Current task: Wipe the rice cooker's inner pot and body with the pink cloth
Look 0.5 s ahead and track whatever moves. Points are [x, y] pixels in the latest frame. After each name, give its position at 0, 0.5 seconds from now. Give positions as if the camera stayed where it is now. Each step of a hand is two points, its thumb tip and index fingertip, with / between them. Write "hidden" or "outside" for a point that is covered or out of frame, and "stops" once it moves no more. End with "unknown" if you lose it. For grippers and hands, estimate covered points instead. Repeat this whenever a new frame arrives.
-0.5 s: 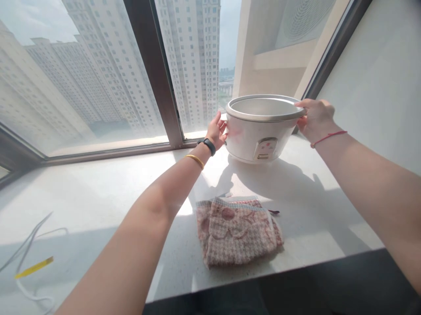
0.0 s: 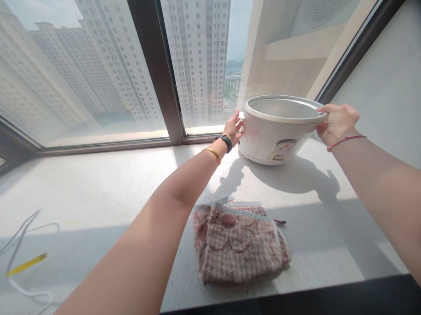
left hand: [237, 109]/[240, 109] [232, 116]/[233, 120]
right hand: [318, 115]/[340, 108] [337, 99]/[330, 103]

